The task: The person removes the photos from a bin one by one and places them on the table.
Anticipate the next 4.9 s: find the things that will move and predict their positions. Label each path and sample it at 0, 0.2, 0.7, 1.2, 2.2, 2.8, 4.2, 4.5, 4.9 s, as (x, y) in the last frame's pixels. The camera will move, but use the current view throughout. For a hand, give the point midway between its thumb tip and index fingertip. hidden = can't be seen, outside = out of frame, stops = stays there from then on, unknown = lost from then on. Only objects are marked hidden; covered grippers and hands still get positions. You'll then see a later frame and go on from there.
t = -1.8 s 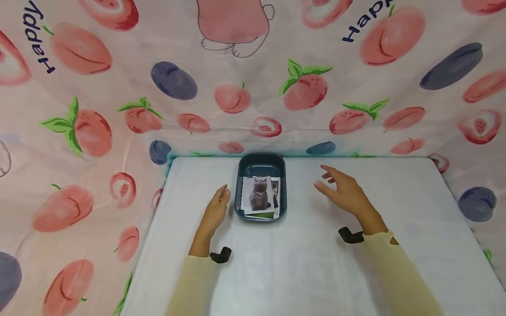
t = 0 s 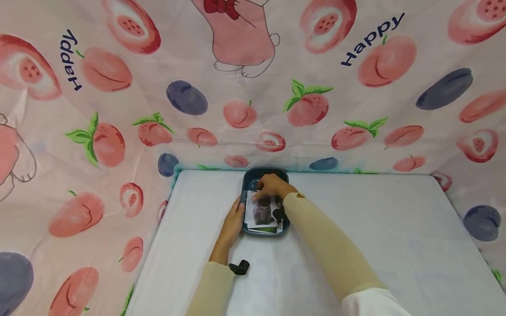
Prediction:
gray cat photo: (262, 210) (262, 210) (262, 211) (262, 213) (261, 204) (292, 193) (306, 196) stops
right hand: (256, 193) (256, 194) (256, 195) (259, 197) (260, 188) (289, 172) (305, 181) (307, 179) (306, 170)

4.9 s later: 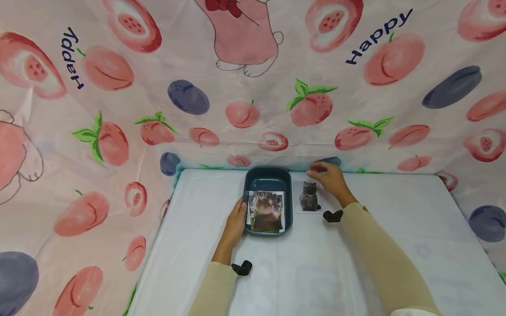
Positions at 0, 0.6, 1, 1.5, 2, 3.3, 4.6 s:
brown animal photo: (266, 212) (266, 212) (266, 212) (266, 216) (267, 216) (264, 216) (311, 214)
right hand: (309, 170) (264, 181) (256, 194) (257, 198) (257, 198) (263, 199) (312, 197)

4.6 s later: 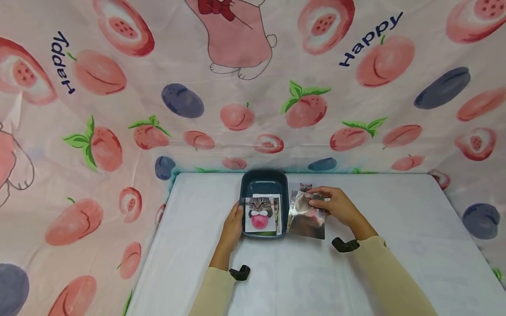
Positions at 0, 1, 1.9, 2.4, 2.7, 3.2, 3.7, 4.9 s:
brown animal photo: (307, 215) (310, 235) (311, 243) stops
right hand: (308, 198) (311, 217) (317, 214) (287, 191) (265, 188) (253, 196) (255, 198) (258, 195)

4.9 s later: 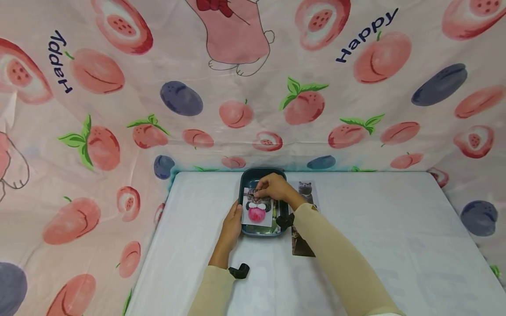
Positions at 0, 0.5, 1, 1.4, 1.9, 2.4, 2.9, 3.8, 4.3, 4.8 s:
photo of tabby cat with pink ball: (258, 207) (266, 201) (286, 195) (314, 204) (345, 225) (344, 229) (343, 230) (341, 226) stops
photo of tiger cub on grass: (261, 229) (261, 229) (261, 229) (261, 229) (261, 229) (261, 229) (261, 229) (261, 229) (261, 229) (261, 211)
right hand: (257, 193) (262, 185) (283, 180) (309, 189) (339, 207) (338, 213) (337, 213) (288, 182) (256, 189) (255, 197)

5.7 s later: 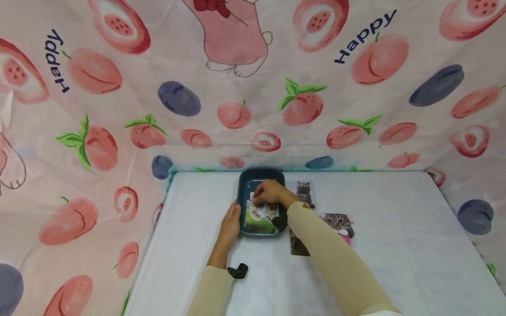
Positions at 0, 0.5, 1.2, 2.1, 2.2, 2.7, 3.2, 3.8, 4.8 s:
photo of tiger cub on grass: (260, 216) (260, 215) (260, 213) (274, 203) (282, 200) (314, 197) (326, 193) (331, 194) (331, 193)
right hand: (254, 199) (255, 198) (254, 201) (274, 186) (281, 184) (314, 183) (328, 180) (331, 181) (333, 181)

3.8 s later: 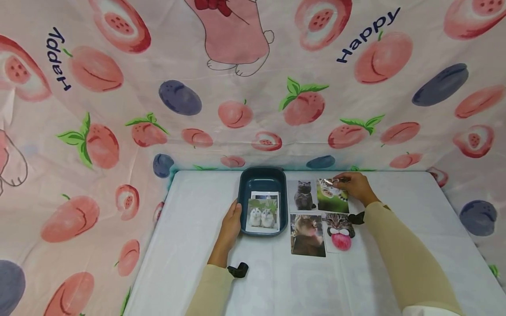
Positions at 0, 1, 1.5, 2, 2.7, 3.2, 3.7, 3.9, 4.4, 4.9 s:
photo of two white fluffy animals: (263, 215) (263, 215) (263, 215) (263, 215) (263, 215) (262, 215) (261, 214) (261, 213) (262, 213) (277, 203)
right hand: (333, 182) (335, 183) (324, 175) (279, 176) (254, 196) (256, 200) (257, 200) (257, 199) (257, 199) (274, 186)

